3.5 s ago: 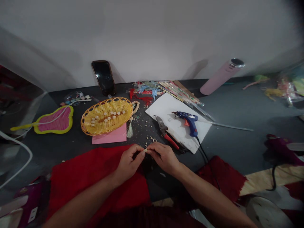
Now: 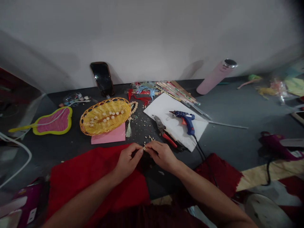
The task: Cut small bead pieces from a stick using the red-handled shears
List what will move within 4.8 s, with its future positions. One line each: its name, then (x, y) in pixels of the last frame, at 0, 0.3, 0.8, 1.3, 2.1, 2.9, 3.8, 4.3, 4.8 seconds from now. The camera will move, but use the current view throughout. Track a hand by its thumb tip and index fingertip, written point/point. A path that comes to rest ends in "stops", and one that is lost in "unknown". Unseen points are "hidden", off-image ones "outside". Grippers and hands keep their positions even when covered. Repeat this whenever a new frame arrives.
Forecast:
red-handled shears: (163, 132) (163, 132) (163, 132) (163, 132) (163, 132) (175, 127) (155, 140) (153, 141) (152, 141)
small pale stick piece: (144, 148) (144, 148) (144, 148) (144, 148) (139, 141) (139, 141) (132, 123) (134, 126) (135, 131)
left hand: (142, 150)/(144, 152) (142, 150)/(144, 152) (143, 150)/(144, 152) (142, 149)/(143, 152) (138, 143)/(138, 148) (138, 143)/(137, 148) (131, 126)/(132, 127) (135, 129)/(136, 131) (137, 131)/(138, 131)

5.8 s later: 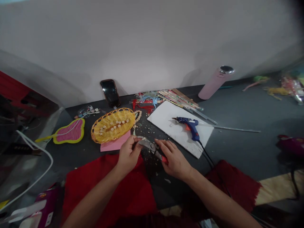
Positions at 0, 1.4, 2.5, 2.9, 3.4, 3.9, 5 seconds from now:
left hand: (142, 142)/(143, 143) (142, 143)/(143, 148) (141, 143)/(142, 146) (141, 144)/(142, 147) (141, 144)/(143, 146) (142, 147)/(141, 151) (141, 144)/(141, 146)

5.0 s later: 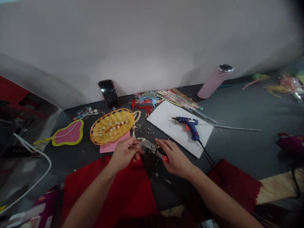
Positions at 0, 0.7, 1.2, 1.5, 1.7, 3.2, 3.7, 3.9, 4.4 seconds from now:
left hand: (141, 146)/(140, 147) (141, 145)/(140, 147) (142, 148)/(140, 151) (142, 144)/(141, 146) (143, 143)/(143, 142) (142, 149)/(139, 153) (140, 145)/(142, 148) (142, 146)/(142, 146) (140, 146)/(141, 149)

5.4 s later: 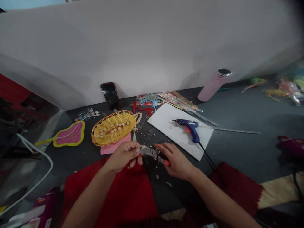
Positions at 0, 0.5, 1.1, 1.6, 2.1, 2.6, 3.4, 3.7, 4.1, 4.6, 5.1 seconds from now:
left hand: (143, 149)/(142, 155) (143, 146)/(144, 148) (142, 148)/(141, 153) (142, 146)/(142, 150) (143, 149)/(142, 154) (144, 146)/(143, 146) (142, 149)/(141, 151) (143, 149)/(140, 153) (142, 151)/(141, 154) (143, 146)/(142, 146) (143, 148)/(142, 150)

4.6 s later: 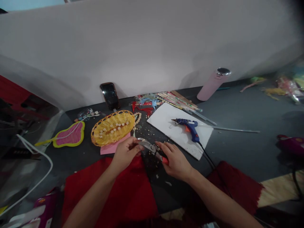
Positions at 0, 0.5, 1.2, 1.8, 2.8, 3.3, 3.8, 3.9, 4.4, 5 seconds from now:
small pale stick piece: (140, 141) (142, 144) (141, 144) (141, 146) (141, 149) (140, 146) (141, 140) (141, 141) (141, 144) (141, 144)
left hand: (143, 145)/(142, 145) (142, 148)/(141, 150) (142, 148)/(140, 150) (141, 150)/(140, 152) (142, 152)/(140, 156) (141, 150)/(141, 155) (143, 145)/(140, 146) (143, 145)/(140, 147) (141, 149)/(137, 152) (142, 149)/(137, 152)

